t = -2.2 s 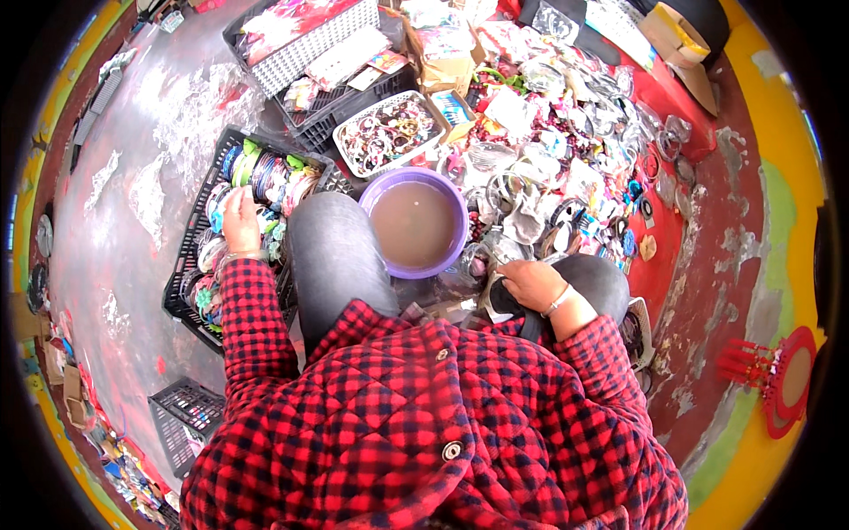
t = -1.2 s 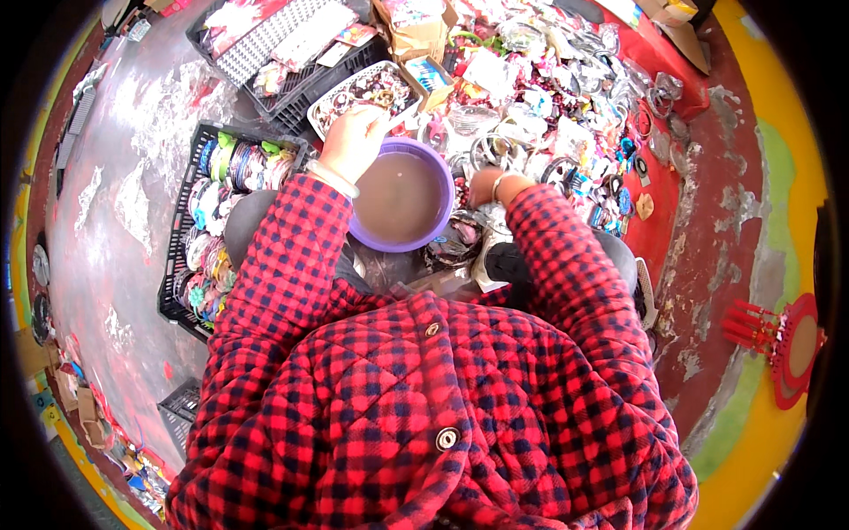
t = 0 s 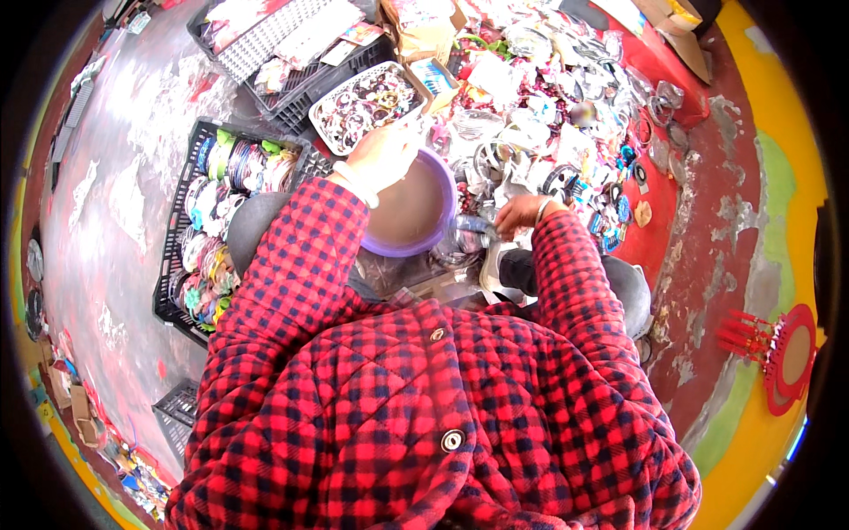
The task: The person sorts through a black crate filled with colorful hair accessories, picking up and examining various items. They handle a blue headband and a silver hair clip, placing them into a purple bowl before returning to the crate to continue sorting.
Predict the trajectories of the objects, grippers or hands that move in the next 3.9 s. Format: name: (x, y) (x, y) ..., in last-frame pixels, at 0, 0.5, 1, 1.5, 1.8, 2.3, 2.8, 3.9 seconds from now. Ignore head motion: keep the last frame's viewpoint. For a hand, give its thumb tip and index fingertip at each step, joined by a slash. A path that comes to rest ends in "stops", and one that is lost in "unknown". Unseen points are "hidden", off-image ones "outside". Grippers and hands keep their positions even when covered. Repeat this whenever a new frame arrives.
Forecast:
bunch of blue patterned headbands: (472, 225) (503, 142) (479, 128) (422, 98) (413, 123) (422, 112) (427, 101) hidden
grey wiping cloth: (520, 192) (520, 192) (520, 192) (520, 192) (520, 192) (516, 198) (564, 138) (434, 131)
clear plastic wrapper: (480, 228) (526, 147) (530, 129) (587, 133) hidden hidden hidden hidden
left hand: (417, 140)/(415, 145) (442, 124)/(458, 120) (425, 138)/(433, 155) (384, 95)/(395, 121) (397, 99)/(413, 105) (409, 114)/(427, 116) (426, 126)/(438, 120) (439, 144)/(450, 126)
right hand: (503, 233)/(498, 230) (566, 177)/(555, 167) (539, 130)/(527, 142) (612, 108)/(600, 100) (615, 155)/(608, 151) (519, 203)/(527, 188) (590, 129)/(572, 119) (461, 100)/(443, 96)

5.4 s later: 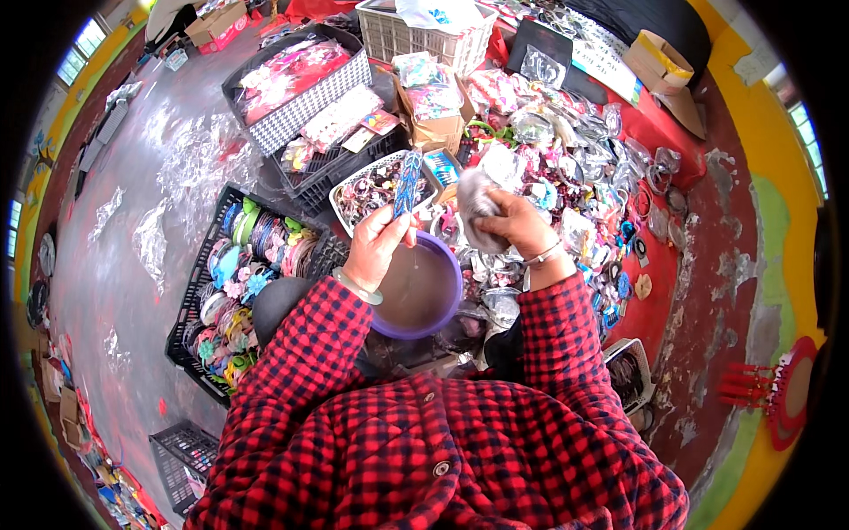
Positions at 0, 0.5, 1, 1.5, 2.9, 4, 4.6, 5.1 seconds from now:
bunch of blue patterned headbands: (407, 183) (414, 227) (397, 171) (409, 176) (422, 151) (447, 171) (419, 193) (396, 215)
grey wiping cloth: (479, 209) (431, 190) (425, 208) (467, 211) (416, 228) (432, 233) (439, 226) (443, 222)
left hand: (405, 217)/(414, 225) (406, 215)/(421, 215) (387, 207)/(401, 204) (410, 211)/(419, 213) (424, 223)/(439, 201) (440, 259)/(447, 238) (393, 185)/(417, 192) (382, 185)/(399, 193)
right hand: (482, 217)/(477, 193) (460, 244)/(438, 239) (460, 234)/(451, 227) (489, 199)/(485, 200) (444, 196)/(448, 175) (456, 199)/(443, 198) (425, 231)/(436, 226) (409, 256)/(423, 244)

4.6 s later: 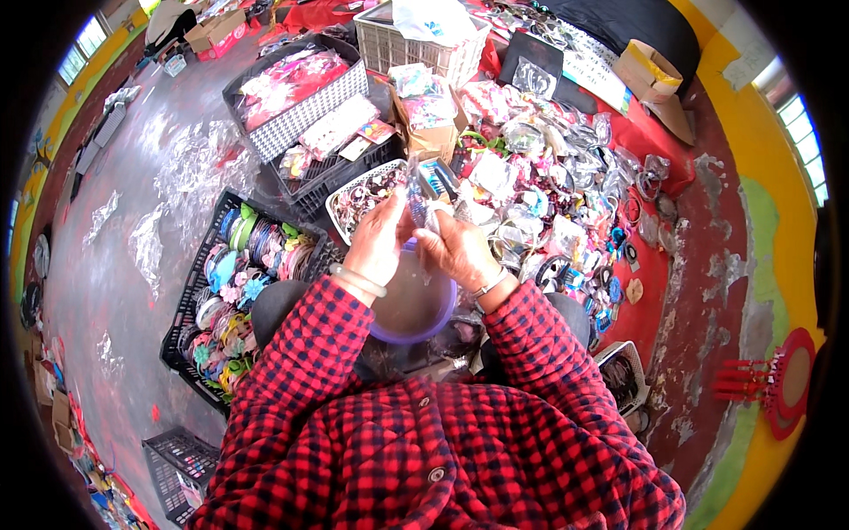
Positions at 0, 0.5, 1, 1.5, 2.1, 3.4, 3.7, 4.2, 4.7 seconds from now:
bunch of blue patterned headbands: (415, 196) (393, 218) (414, 220) (389, 240) (395, 180) (437, 198) (444, 204) (458, 257) (393, 204)
grey wiping cloth: (435, 228) (439, 226) (426, 266) (420, 273) (405, 259) (456, 222) (461, 241) (484, 218) (520, 201)
left hand: (391, 189)/(413, 195) (379, 189)/(395, 197) (395, 190)/(423, 203) (366, 180)/(376, 200) (367, 184)/(369, 221) (425, 240)/(428, 230) (434, 259)/(437, 255) (432, 270)/(433, 267) (392, 205)/(404, 206)
right hand: (421, 233)/(431, 229) (404, 258)/(418, 247) (416, 256)/(431, 245) (408, 271)/(423, 258) (427, 281)/(432, 271) (467, 217)/(449, 191) (468, 217)/(451, 206) (502, 199)/(486, 193) (534, 180)/(530, 172)

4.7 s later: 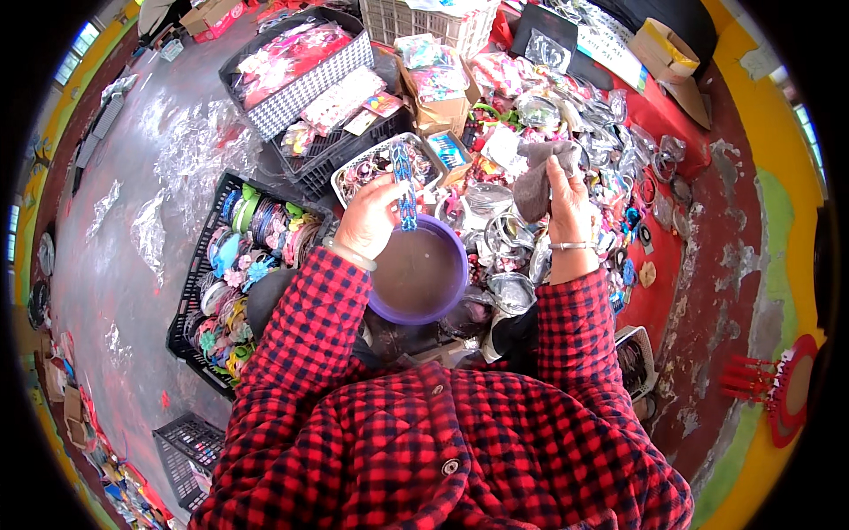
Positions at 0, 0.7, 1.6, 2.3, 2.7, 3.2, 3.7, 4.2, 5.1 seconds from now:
bunch of blue patterned headbands: (403, 183) (438, 208) (419, 175) (428, 182) (415, 193) (409, 201) (422, 168) (426, 177) (384, 152)
grey wiping cloth: (539, 182) (486, 166) (437, 224) (431, 256) (425, 250) (429, 244) (430, 245) (433, 250) (438, 251)
left hand: (402, 184)/(414, 185) (426, 197)/(433, 197) (430, 199)/(443, 196) (427, 191)/(447, 196) (407, 180)/(425, 192) (398, 165)/(415, 176) (412, 186)/(405, 187) (413, 181)/(426, 190) (356, 153)/(370, 173)
right hand: (554, 159)/(549, 151) (485, 213)/(474, 180) (448, 221)/(445, 206) (436, 224)/(429, 210) (429, 233)/(425, 230) (429, 243)/(437, 236) (431, 243)/(437, 241) (439, 246)/(428, 219) (448, 246)/(453, 245)

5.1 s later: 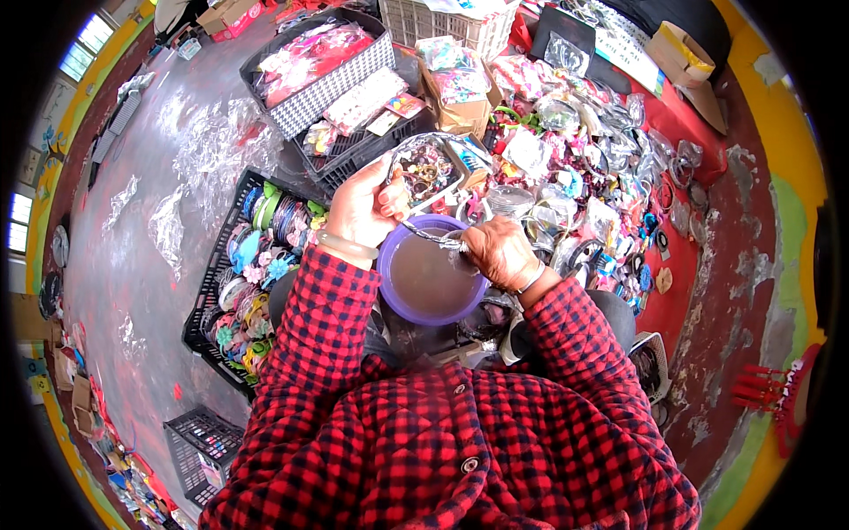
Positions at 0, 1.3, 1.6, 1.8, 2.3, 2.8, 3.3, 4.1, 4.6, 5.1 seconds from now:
bunch of blue patterned headbands: (411, 152) (472, 167) (488, 218) (468, 227) (474, 236) (472, 233) (390, 140) (448, 172) (420, 207) (424, 205)
grey wiping cloth: (462, 252) (484, 230) (511, 210) (489, 209) (501, 250) (499, 248) (541, 209) (458, 227) stops
left hand: (383, 153)/(397, 172) (477, 249)/(486, 238) (462, 249)/(470, 246) (460, 243)/(467, 242) (466, 251)/(471, 248) (467, 242)/(467, 246) (363, 169)/(373, 189) (447, 207)/(450, 184) (404, 174)/(433, 169) (400, 166)/(430, 171)
right hand: (472, 248)/(477, 246) (503, 188)/(491, 178) (516, 189)/(508, 174) (508, 192)/(495, 196) (494, 204)/(487, 212) (487, 208)/(495, 221) (570, 171)/(551, 180) (460, 213)/(455, 199) (437, 241)/(440, 230) (444, 241)/(446, 226)

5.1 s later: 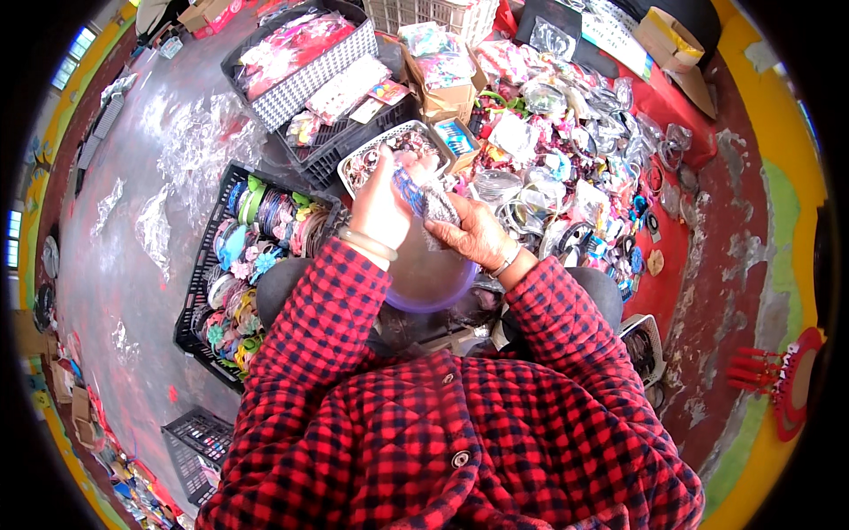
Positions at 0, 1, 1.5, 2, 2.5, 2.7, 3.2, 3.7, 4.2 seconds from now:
bunch of blue patterned headbands: (409, 191) (397, 200) (401, 195) (356, 131) (426, 152) (464, 198) (482, 209) (422, 161) (443, 155)
grey wiping cloth: (439, 212) (437, 232) (430, 226) (455, 231) (503, 171) (486, 159) (487, 164) (512, 187) hidden
left hand: (383, 152)/(414, 157) (370, 150)/(389, 154) (384, 159)/(398, 167) (324, 134)/(341, 138) (426, 180)/(434, 178) (457, 224)/(465, 216) (462, 237)/(467, 240) (429, 198)/(438, 187) (455, 198)/(454, 182)
right hand: (430, 227)/(432, 212) (431, 245)/(426, 229) (424, 239)/(423, 221) (453, 236)/(454, 224) (529, 160)/(519, 157) (486, 170)/(478, 158) (492, 174)/(485, 163) (516, 194)/(524, 194) (466, 214)/(472, 175)

